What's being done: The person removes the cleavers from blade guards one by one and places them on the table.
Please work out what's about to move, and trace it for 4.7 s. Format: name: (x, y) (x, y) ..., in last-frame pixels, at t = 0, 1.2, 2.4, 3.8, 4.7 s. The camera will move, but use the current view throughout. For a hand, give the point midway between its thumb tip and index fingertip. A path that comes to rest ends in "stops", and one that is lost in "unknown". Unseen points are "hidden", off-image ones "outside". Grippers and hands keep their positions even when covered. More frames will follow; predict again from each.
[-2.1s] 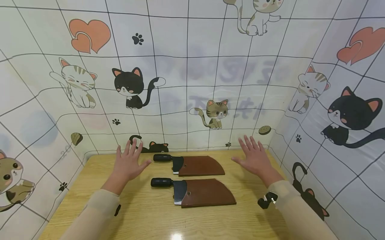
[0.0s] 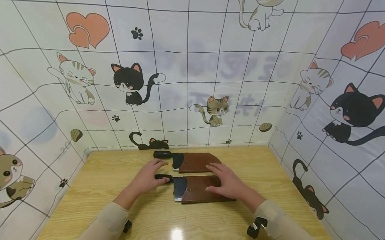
brown leather blade guard: (203, 189) (205, 190) (207, 186) (210, 184) (212, 183)
left hand: (171, 171) (173, 180) (173, 178) (171, 175) (169, 173)
right hand: (208, 177) (195, 190) (196, 186) (196, 183) (199, 184)

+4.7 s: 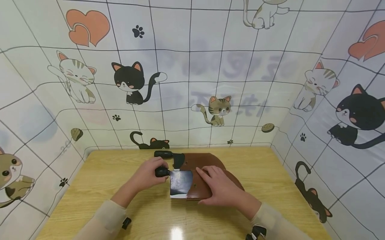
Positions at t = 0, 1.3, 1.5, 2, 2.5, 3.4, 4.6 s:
black-handled cleaver: (180, 183) (175, 183) (173, 183) (172, 183) (169, 184) (163, 183) (157, 186)
brown leather blade guard: (214, 185) (221, 185) (222, 185) (224, 184) (228, 184) (234, 183) (245, 184)
left hand: (170, 174) (163, 174) (162, 174) (161, 175) (158, 175) (152, 175) (145, 177)
right hand: (200, 185) (207, 186) (208, 185) (210, 186) (213, 185) (221, 184) (233, 184)

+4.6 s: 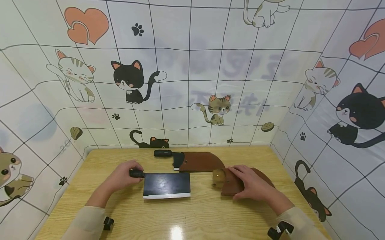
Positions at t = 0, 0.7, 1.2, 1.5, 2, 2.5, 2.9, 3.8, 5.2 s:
left hand: (145, 176) (142, 178) (142, 179) (142, 179) (142, 179) (143, 179) (152, 168) (171, 153) (174, 154)
right hand: (233, 183) (233, 187) (234, 188) (233, 188) (234, 189) (233, 188) (222, 174) (200, 161) (188, 162)

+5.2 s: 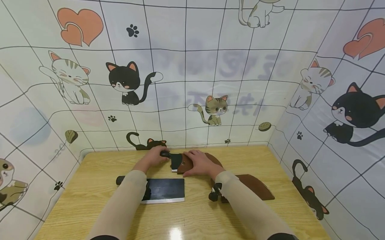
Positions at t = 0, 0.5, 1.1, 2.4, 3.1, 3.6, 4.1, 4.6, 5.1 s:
brown leather blade guard: (200, 163) (201, 161) (203, 159) (207, 160) (207, 160) (206, 159) (207, 159) (211, 159) (217, 158)
left hand: (171, 155) (172, 154) (173, 152) (172, 151) (171, 152) (171, 152) (168, 151) (166, 151) (159, 150)
right hand: (186, 163) (186, 162) (188, 160) (192, 160) (192, 160) (192, 160) (193, 160) (196, 159) (202, 159)

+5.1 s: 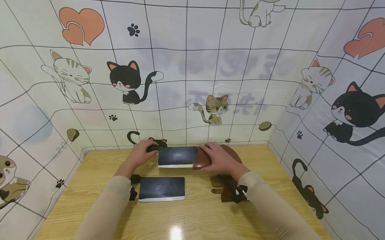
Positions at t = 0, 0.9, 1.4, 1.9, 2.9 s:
black-handled cleaver: (170, 157) (163, 158) (158, 160) (157, 161) (156, 163)
brown leather blade guard: (217, 157) (224, 157) (230, 157) (234, 160) (233, 162)
left hand: (160, 149) (153, 151) (148, 153) (147, 154) (147, 156)
right hand: (203, 158) (211, 158) (218, 158) (223, 160) (222, 162)

